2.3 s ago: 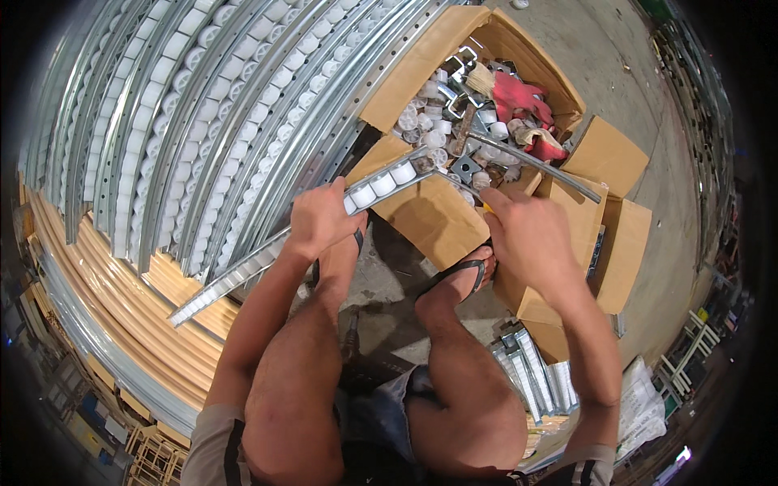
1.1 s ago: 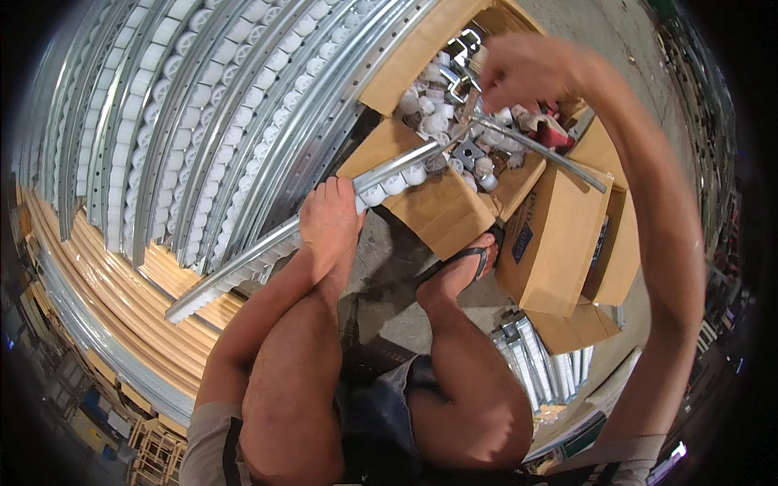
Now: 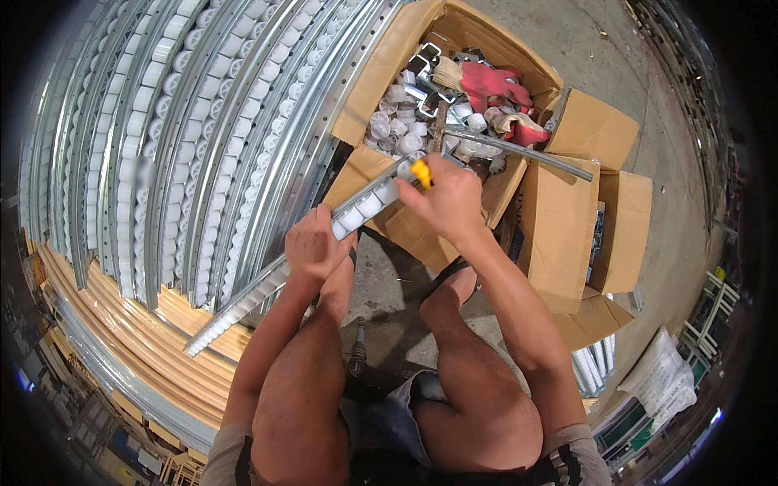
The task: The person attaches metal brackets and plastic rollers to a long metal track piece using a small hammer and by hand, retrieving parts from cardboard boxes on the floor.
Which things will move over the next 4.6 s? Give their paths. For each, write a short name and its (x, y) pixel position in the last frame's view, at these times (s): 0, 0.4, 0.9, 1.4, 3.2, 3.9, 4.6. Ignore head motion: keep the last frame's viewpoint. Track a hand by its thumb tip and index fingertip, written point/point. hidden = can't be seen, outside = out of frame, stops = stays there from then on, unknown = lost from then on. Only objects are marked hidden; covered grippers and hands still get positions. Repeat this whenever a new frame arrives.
long metal roller track: (310, 248) (308, 248) (311, 250) (309, 247) (332, 231) (316, 247) (316, 247)
yellow-handled screwdriver: (421, 170) (440, 138) (487, 100) (389, 175) (431, 158) stops
white plastic roller: hidden hidden hidden hidden (463, 144) (433, 190) (428, 188)
white plastic roller: (405, 174) (416, 140) hidden hidden hidden hidden hidden
thin metal axle pin: hidden hidden hidden hidden (376, 216) (422, 211) (417, 210)
left hand: (351, 234)/(330, 220) (352, 234)/(331, 219) (355, 238)/(332, 225) (353, 237)/(331, 222) (370, 222)/(371, 217) (416, 225)/(415, 218) (411, 223)/(410, 218)
right hand: (399, 183)/(428, 176) (412, 147)/(439, 148) (450, 107)/(457, 120) (398, 185)/(409, 184) (459, 151)/(471, 145) (450, 183)/(438, 177) (443, 187)/(434, 179)

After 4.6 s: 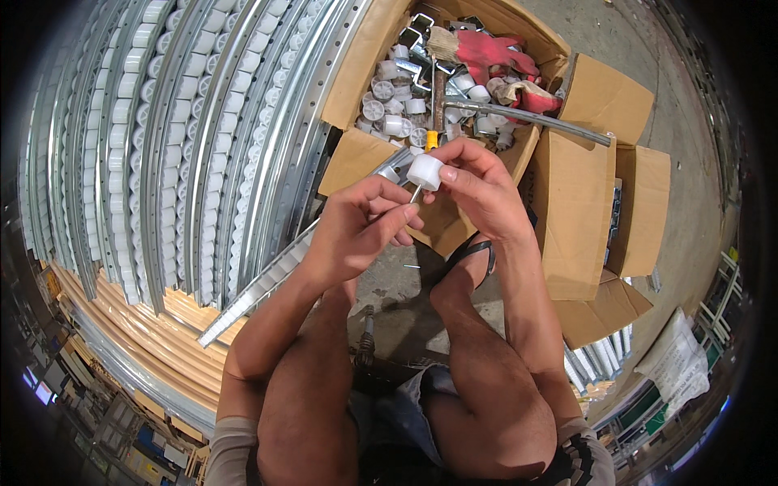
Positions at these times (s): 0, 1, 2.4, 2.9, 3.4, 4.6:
white plastic roller: (425, 171) (443, 160) (418, 165) (425, 161) (422, 162) (417, 165)
left hand: (409, 211)/(408, 205) (406, 207)/(383, 194) (399, 206)/(370, 181) (402, 203)/(369, 180) (405, 202)/(371, 182) (396, 200)/(371, 178)
right hand: (442, 170)/(432, 161) (452, 163)/(448, 153) (426, 176)/(422, 159) (431, 167)/(433, 149) (429, 168)/(429, 150) (414, 173)/(429, 159)

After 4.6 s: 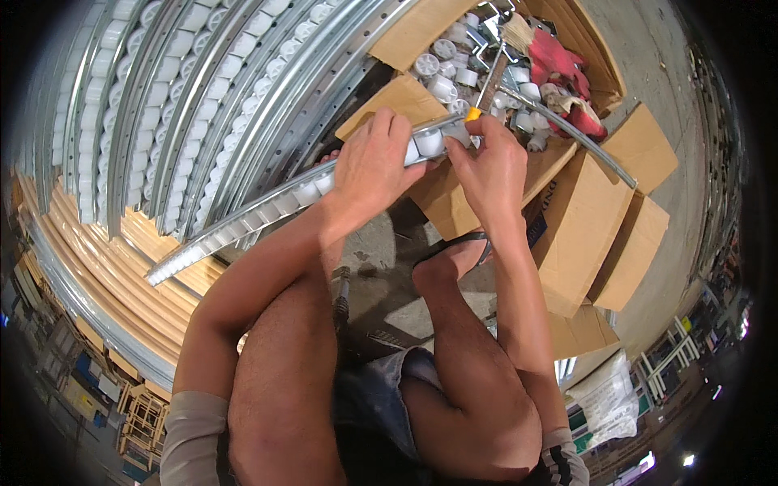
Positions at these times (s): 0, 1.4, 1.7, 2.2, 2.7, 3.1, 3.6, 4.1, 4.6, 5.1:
long metal roller track: (319, 182) (327, 181) (329, 174) (323, 166) (312, 169) (311, 173) (321, 166) (323, 164) (325, 163) (330, 156)
metal end bracket: hidden hidden hidden hidden (489, 40) (523, 68) (455, 125) (457, 117) (454, 109) (446, 109)
white plastic roller: (457, 136) (451, 130) (446, 131) (427, 119) (425, 120) (423, 122) (411, 128) (405, 125) (405, 118) hidden
left hand: (419, 165)/(402, 133) (408, 163)/(403, 131) (425, 160)/(408, 129) (411, 151)/(389, 129) (408, 152)/(383, 127) (406, 155)/(382, 128) (392, 163)/(371, 139) (386, 160)/(366, 141) (414, 153)/(379, 125) (448, 144)/(425, 89)
right hand: (451, 143)/(472, 135) (447, 135)/(464, 123) (496, 143)/(504, 133) (492, 119)/(497, 114) (477, 67)/(482, 60) (555, 69)/(540, 65) (477, 100)/(460, 109) (476, 82)/(459, 95) (471, 76)/(456, 88) (461, 79)/(450, 92)

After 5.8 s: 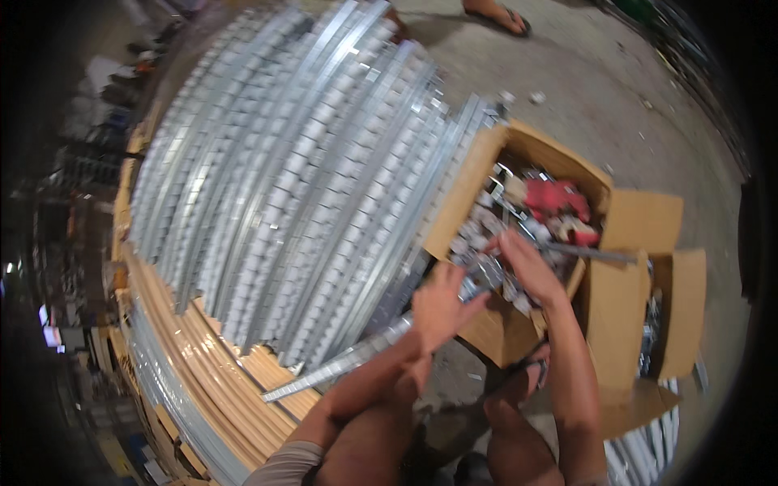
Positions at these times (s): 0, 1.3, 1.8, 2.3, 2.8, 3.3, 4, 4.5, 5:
long metal roller track: (389, 334) (404, 322) stops
small metal hammer: (569, 250) (538, 288) (533, 298) (516, 272) (518, 274) (516, 272) (536, 301) (561, 281) (544, 302)
right hand: (501, 238)/(495, 249) (532, 285)/(528, 301) (518, 295)/(520, 307) (474, 261)/(486, 263) (477, 264)/(484, 265) (474, 263)/(484, 264) (525, 296)/(525, 307) (544, 276)/(536, 294) (535, 299)/(535, 306)

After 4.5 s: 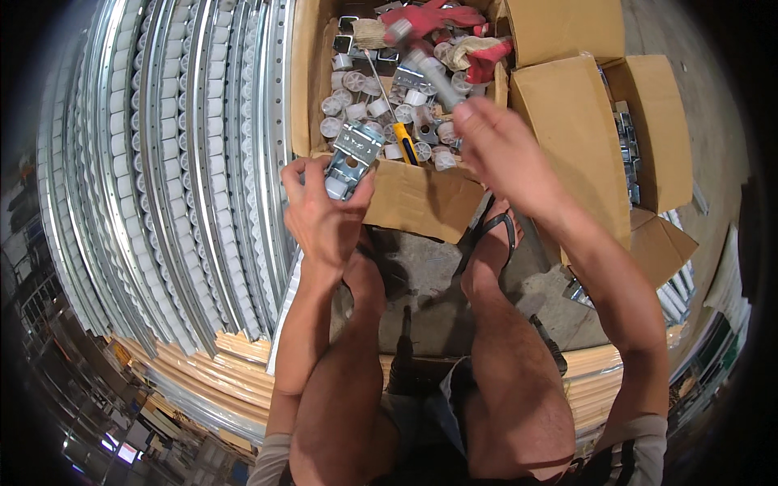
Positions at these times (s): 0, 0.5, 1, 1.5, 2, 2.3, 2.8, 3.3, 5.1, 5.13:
long metal roller track: (309, 243) (306, 244) (305, 245) (307, 242) (292, 250) (284, 243) (260, 248) (265, 246) (288, 242) (289, 243)
small metal hammer: (466, 115) (458, 157) (448, 169) (462, 136) (453, 149) (452, 212) (408, 230) (400, 237) (444, 138) (424, 143)
metal end bracket: (356, 151) (353, 153) (353, 159) (359, 154) (325, 147) (315, 139) (279, 141) (287, 141) (328, 137) (325, 141)
left hand: (367, 175)/(330, 162) (366, 175)/(330, 162) (368, 176)/(331, 163) (370, 190)/(329, 163) (325, 206)/(339, 167) (292, 158)/(350, 171) (246, 162)/(324, 157) (258, 164)/(327, 157) (334, 170)/(336, 177) (334, 173)/(335, 179)
right hand: (452, 117)/(454, 144) (454, 152)/(462, 159) (446, 156)/(461, 168) (453, 131)/(459, 157) (447, 160)/(454, 184) (428, 226)/(442, 225) (378, 249)/(406, 233) (373, 255)/(406, 237) (419, 111)/(439, 123) (415, 128)/(438, 134)

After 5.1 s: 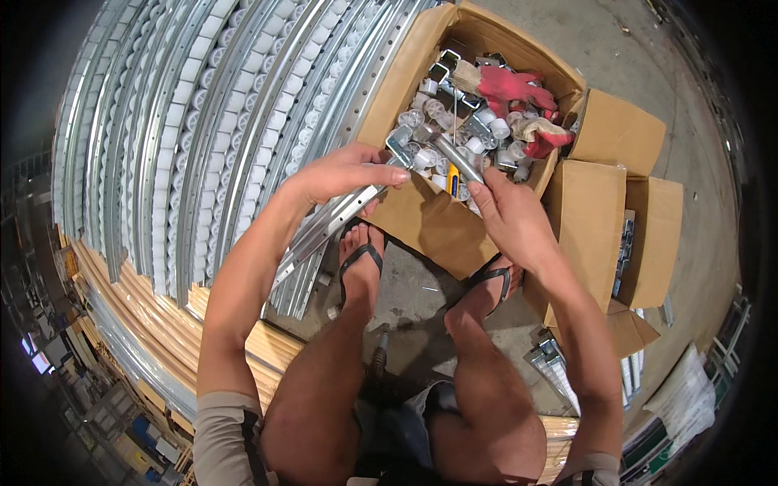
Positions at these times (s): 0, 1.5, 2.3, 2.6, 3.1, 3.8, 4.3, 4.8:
long metal roller track: (326, 222) (330, 249) (328, 251) (321, 253) (326, 253) (322, 245) stops
small metal hammer: (483, 186) (499, 202) (518, 176) (486, 203) (488, 192) (480, 196) stops
metal end bracket: (400, 147) (425, 166) (431, 167) (426, 172) (432, 167) (417, 170) stops
white plastic roller: hidden (398, 191) (410, 186) (410, 186) (416, 180) (401, 185) stops
left hand: (399, 177)/(390, 183) (343, 254)/(326, 231) (347, 253)/(332, 231) (346, 253)/(333, 229) (351, 250)/(336, 227) (372, 236)/(340, 217) (402, 187)/(378, 201) (397, 191)/(382, 195)
right hand: (484, 171)/(493, 183) (508, 184)/(512, 195) (494, 195)/(499, 200) (490, 200)/(498, 210) (477, 204)/(493, 212) (477, 196)/(485, 214) stops

